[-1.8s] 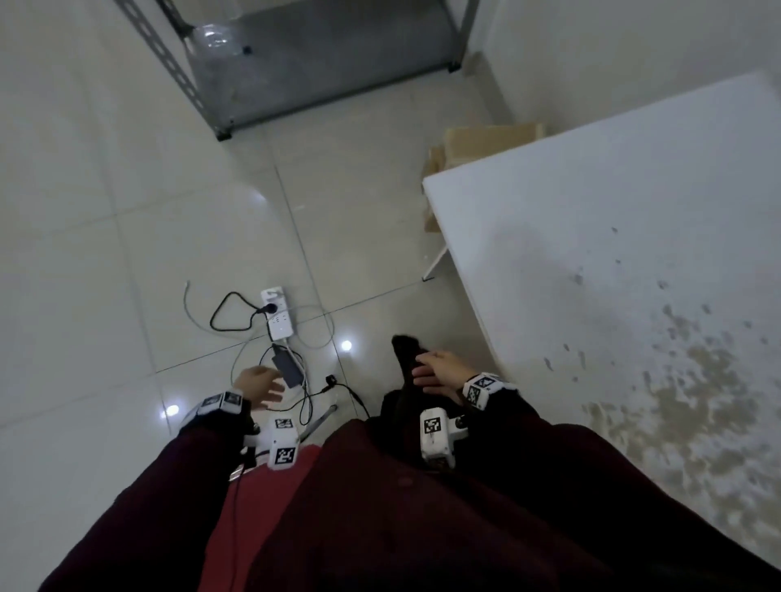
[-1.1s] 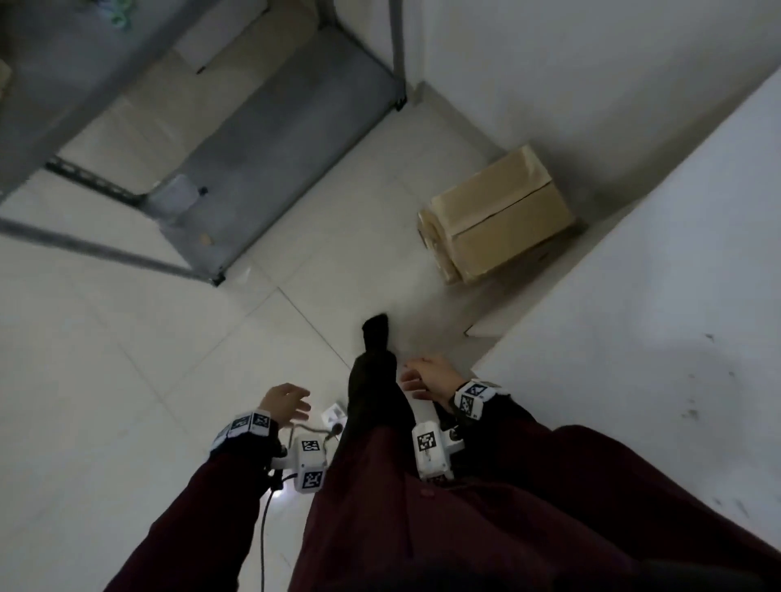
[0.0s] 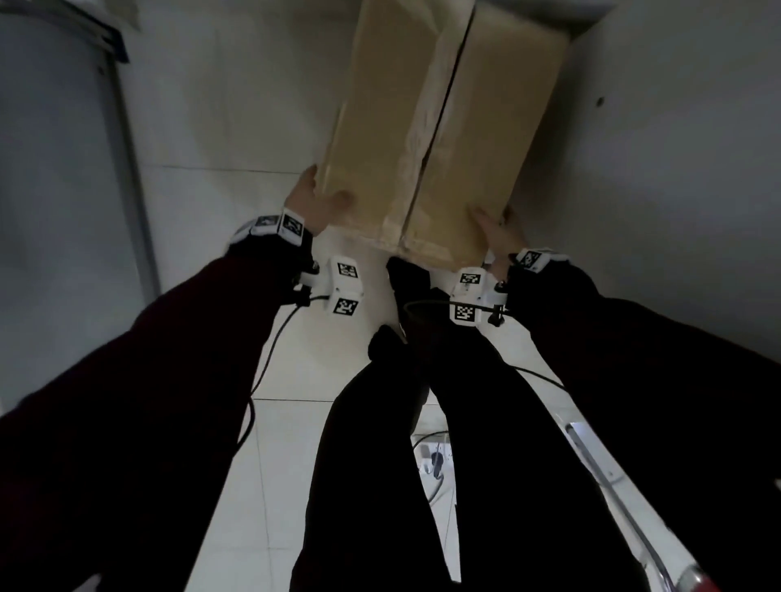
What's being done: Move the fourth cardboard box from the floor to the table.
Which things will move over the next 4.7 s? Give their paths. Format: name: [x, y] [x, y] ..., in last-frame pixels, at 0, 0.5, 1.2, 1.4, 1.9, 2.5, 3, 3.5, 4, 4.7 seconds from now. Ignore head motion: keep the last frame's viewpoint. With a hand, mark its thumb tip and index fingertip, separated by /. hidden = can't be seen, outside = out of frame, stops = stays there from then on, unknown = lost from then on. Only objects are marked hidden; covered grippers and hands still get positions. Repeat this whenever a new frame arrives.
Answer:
brown cardboard box: [439, 128] [410, 98] hidden hidden hidden hidden hidden hidden hidden hidden
left hand: [358, 189]/[319, 172] [290, 193]/[283, 168] unknown
right hand: [466, 194]/[493, 201] [465, 197]/[473, 197] unknown

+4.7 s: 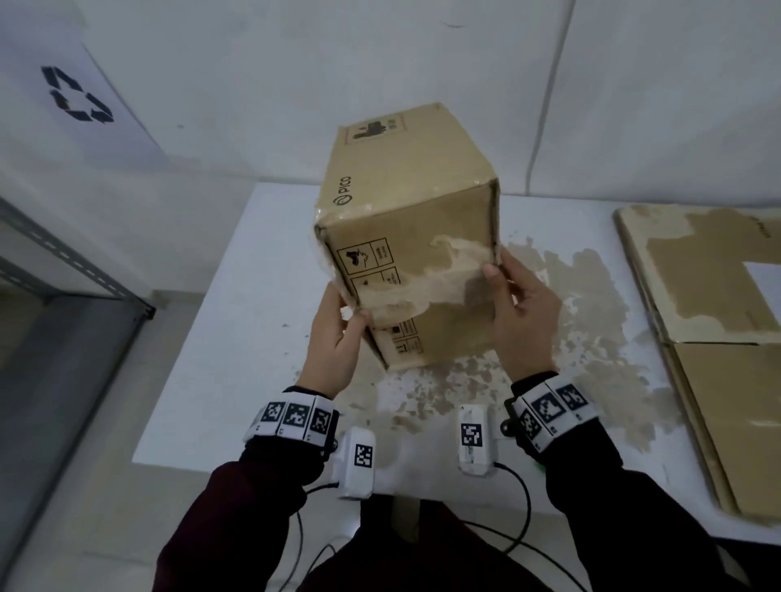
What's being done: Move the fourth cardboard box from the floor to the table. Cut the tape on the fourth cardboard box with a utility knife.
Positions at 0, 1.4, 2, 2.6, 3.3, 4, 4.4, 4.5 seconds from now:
brown cardboard box: [412, 238] [407, 269] [393, 263] [390, 262] [395, 263] [402, 270] stops
green utility knife: hidden [555, 340] [402, 186] [397, 198] [422, 291] [444, 343] stops
left hand: [363, 307]/[369, 289] [400, 310]/[392, 285] [367, 286]/[372, 263] [371, 283]/[375, 269] [369, 284]/[374, 267] [409, 308]/[408, 307] [424, 296]/[412, 303] [421, 290]/[410, 299]
right hand: [491, 264]/[499, 240] [565, 355]/[554, 361] [411, 190]/[407, 182] [411, 189]/[404, 192] [431, 287]/[419, 281] [448, 344]/[439, 332] [452, 350]/[437, 336] [447, 352]/[433, 338]

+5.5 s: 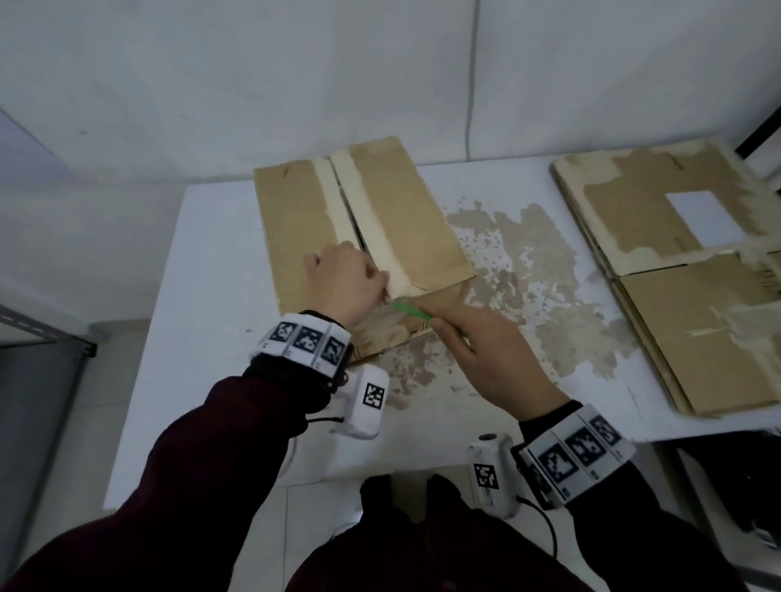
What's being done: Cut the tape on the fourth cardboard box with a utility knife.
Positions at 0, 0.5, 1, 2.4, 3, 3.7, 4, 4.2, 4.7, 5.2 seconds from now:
brown cardboard box: [362, 242] [364, 240] [365, 240] [364, 242] [363, 242] [364, 237] [390, 250] [418, 274] [359, 270] [367, 278]
green utility knife: [417, 312] [412, 313] [412, 307] [418, 305] [416, 304] [468, 310] [528, 231] [553, 209] [480, 289] [491, 303]
left hand: [385, 265]/[378, 282] [395, 262]/[389, 274] [393, 260]/[387, 276] [390, 250]/[392, 266] [390, 249]/[392, 263] [404, 248]/[382, 260] [389, 277]/[383, 254] [343, 270]/[370, 255] [439, 279]/[435, 258] [435, 283]/[432, 288]
right hand: [434, 316]/[416, 298] [425, 323]/[411, 300] [428, 329]/[413, 299] [425, 314]/[414, 290] [424, 311]/[406, 284] [460, 316]/[454, 293] [539, 246]/[527, 257] [564, 227]/[548, 238] [488, 309]/[477, 320] [495, 301]/[480, 298]

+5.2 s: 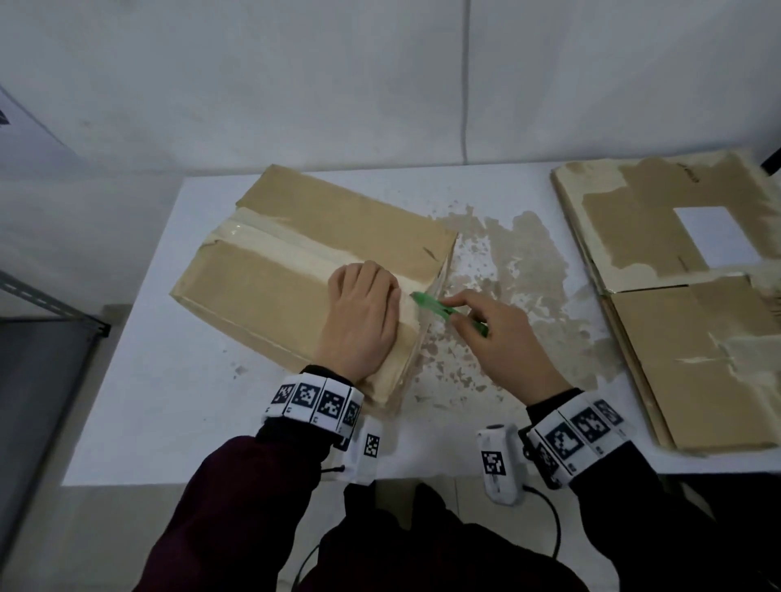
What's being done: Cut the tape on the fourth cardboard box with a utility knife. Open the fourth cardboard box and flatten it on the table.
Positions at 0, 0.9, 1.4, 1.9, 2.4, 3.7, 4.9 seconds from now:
brown cardboard box: [320, 278] [327, 281] [330, 281] [330, 280] [328, 280] [329, 280] [347, 270]
green utility knife: [447, 312] [479, 321] [472, 323] [469, 316] [465, 308] [467, 301] hidden
left hand: [391, 287]/[389, 293] [396, 296]/[388, 303] [407, 272]/[403, 295] [402, 271]/[399, 290] [405, 277]/[403, 291] [407, 266]/[403, 273] [413, 295]/[397, 305]
right hand: [451, 311]/[436, 306] [478, 321]/[462, 308] [470, 328]/[455, 314] [470, 317]/[454, 306] [467, 311]/[450, 299] [479, 303]/[465, 296] [419, 309]/[417, 279]

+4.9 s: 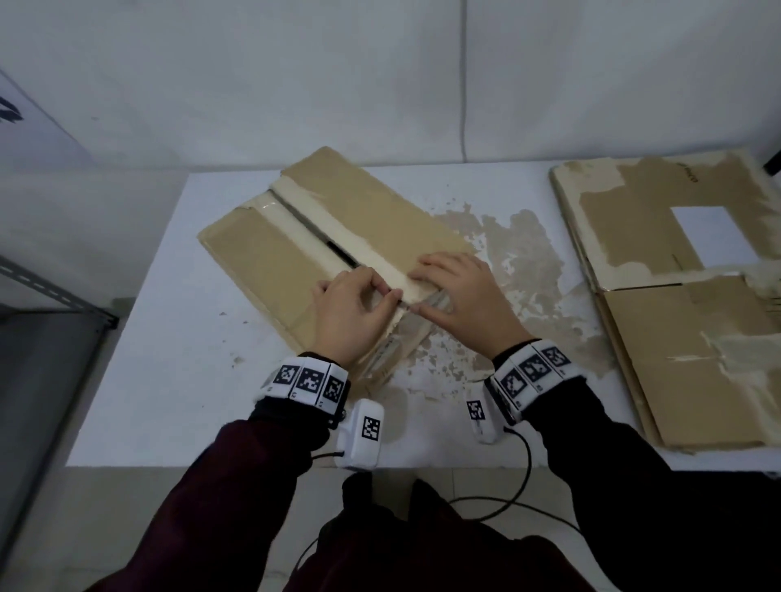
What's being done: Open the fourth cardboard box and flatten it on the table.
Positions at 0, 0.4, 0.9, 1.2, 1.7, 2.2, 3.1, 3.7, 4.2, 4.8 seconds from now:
brown cardboard box: [339, 262] [344, 259] [328, 279] [326, 280] [340, 269] [326, 294] [342, 285] [340, 298] [342, 280] [329, 255]
left hand: [402, 287]/[388, 297] [389, 273]/[369, 288] [193, 347]/[206, 342] [280, 328]/[246, 315] [260, 324]/[246, 304] [261, 321]/[254, 293] [330, 213]/[310, 160] [290, 192]/[305, 189] [459, 264]/[420, 267] [398, 259]/[402, 255]
right hand: [408, 301]/[408, 272] [454, 221]/[449, 237] [469, 283]/[470, 277] [477, 263]/[462, 253] [367, 256]/[370, 250] [456, 359]/[441, 335] [459, 299]/[468, 265] [452, 290]/[469, 264] [453, 312]/[471, 278] [481, 321]/[477, 299]

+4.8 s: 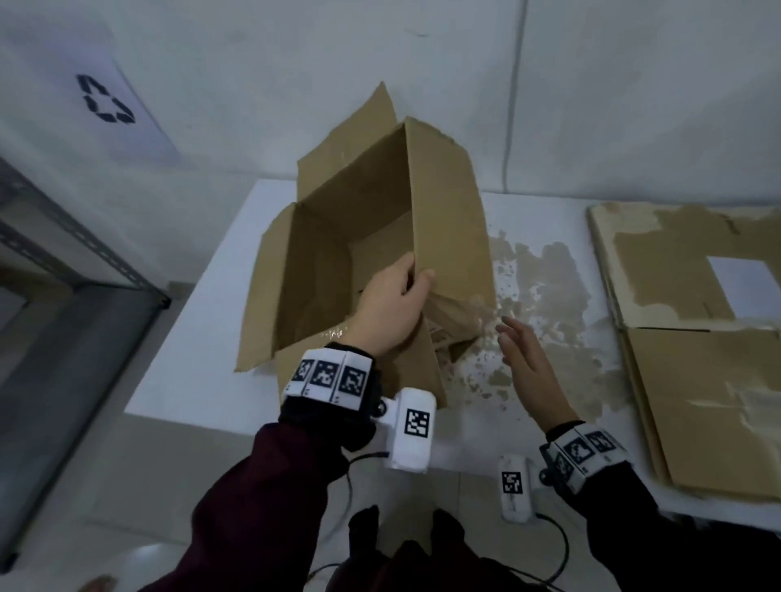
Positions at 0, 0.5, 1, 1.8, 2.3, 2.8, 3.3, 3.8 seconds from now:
brown cardboard box: [372, 256] [338, 263] [280, 245] [327, 238] [319, 241] [336, 241] [333, 241] [368, 245]
left hand: [431, 266]/[434, 264] [293, 270]/[316, 265] [278, 282]/[277, 266] [381, 276]/[361, 257] [353, 280]/[334, 235] [370, 262]/[348, 218] [380, 274]/[358, 212] [389, 274]/[370, 218]
right hand: [499, 333]/[498, 315] [399, 305]/[398, 282] [361, 308]/[366, 299] [420, 261]/[481, 209] [396, 253]/[392, 241] [442, 311]/[446, 311] [434, 300]/[419, 303] [464, 217]/[473, 201]

